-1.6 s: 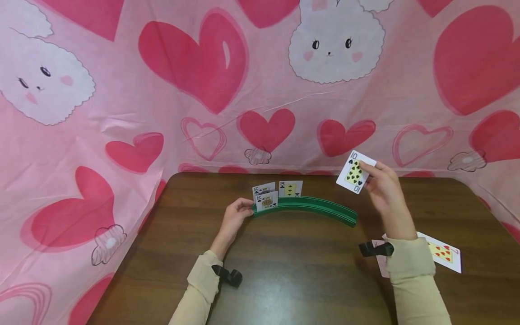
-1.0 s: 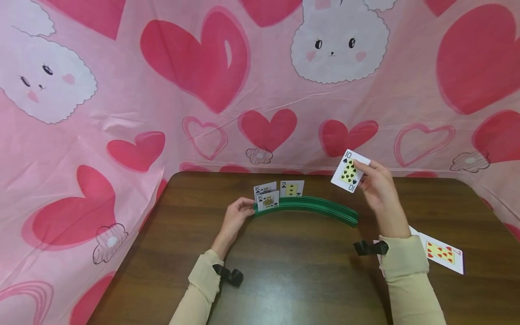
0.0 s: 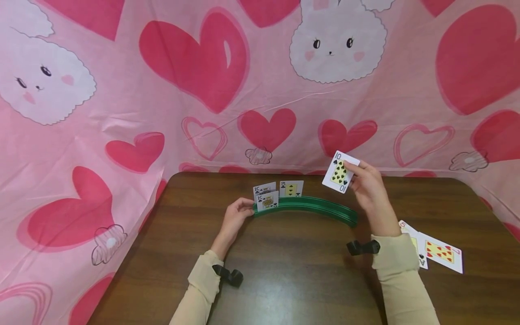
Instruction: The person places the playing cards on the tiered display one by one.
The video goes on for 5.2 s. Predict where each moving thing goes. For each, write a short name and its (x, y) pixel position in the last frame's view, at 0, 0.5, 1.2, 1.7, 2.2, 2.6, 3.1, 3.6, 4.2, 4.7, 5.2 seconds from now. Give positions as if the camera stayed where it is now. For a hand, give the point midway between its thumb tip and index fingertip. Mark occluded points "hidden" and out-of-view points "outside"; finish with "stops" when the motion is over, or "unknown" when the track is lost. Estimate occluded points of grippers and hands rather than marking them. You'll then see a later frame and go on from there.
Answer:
ten of spades card: (340, 172) (337, 174) (328, 178) (321, 181) (316, 184) (311, 186) (306, 190) (301, 193) (298, 196) stops
right hand: (347, 161) (343, 163) (333, 167) (327, 171) (319, 175) (313, 179) (307, 183) (302, 187) (298, 190) stops

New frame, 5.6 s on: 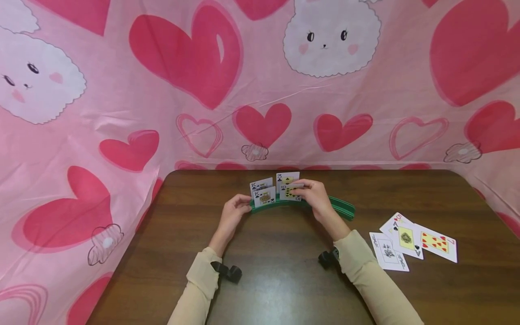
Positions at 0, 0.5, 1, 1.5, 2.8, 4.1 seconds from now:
right hand: (291, 187) (291, 188) (290, 190) (290, 193) (295, 196) (369, 192)

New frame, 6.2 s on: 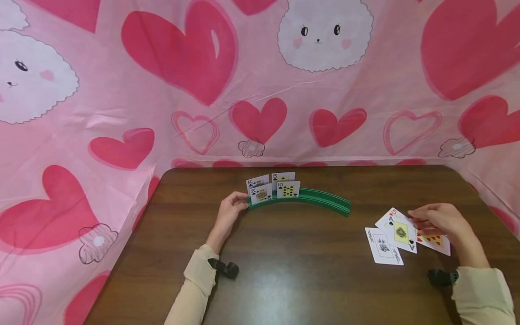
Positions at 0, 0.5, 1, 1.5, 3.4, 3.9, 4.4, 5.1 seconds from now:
ace of spades card: (401, 232) (403, 228) (406, 225) (408, 222) (412, 198) (409, 194) (404, 190) (393, 186)

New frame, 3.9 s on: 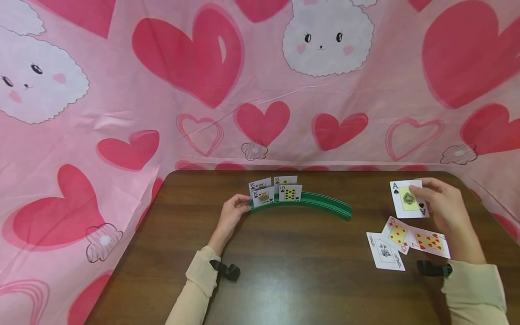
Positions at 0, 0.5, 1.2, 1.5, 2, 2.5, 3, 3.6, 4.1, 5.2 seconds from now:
ace of spades card: (409, 199) (405, 194) (394, 191) (389, 189) (378, 188) (367, 183) (354, 183) (339, 185) (329, 182) (318, 181)
right hand: (413, 185) (413, 180) (403, 176) (398, 175) (387, 173) (377, 168) (366, 171) (350, 174) (339, 173) (329, 171)

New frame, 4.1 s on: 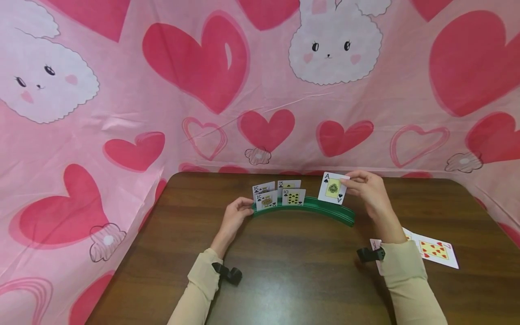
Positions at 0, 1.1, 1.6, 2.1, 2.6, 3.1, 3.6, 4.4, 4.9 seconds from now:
ace of spades card: (333, 188) (323, 186) (319, 187) stops
right hand: (343, 179) (333, 177) (328, 177) (325, 177) (324, 178) (324, 179) (323, 180) (322, 189) (323, 192)

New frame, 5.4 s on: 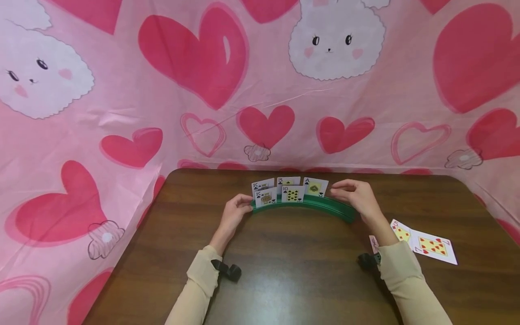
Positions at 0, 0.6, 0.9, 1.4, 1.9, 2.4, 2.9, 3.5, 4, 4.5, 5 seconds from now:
black-and-white joker card: (376, 249) (376, 249) (376, 249) (376, 249) (389, 255) (378, 243) (377, 239) (369, 220) (374, 210) (378, 206) (381, 203)
right hand: (335, 189) (368, 193) (378, 200) (380, 217) (370, 237) (374, 233) (372, 230) (373, 210) (379, 197) (381, 195) (386, 193)

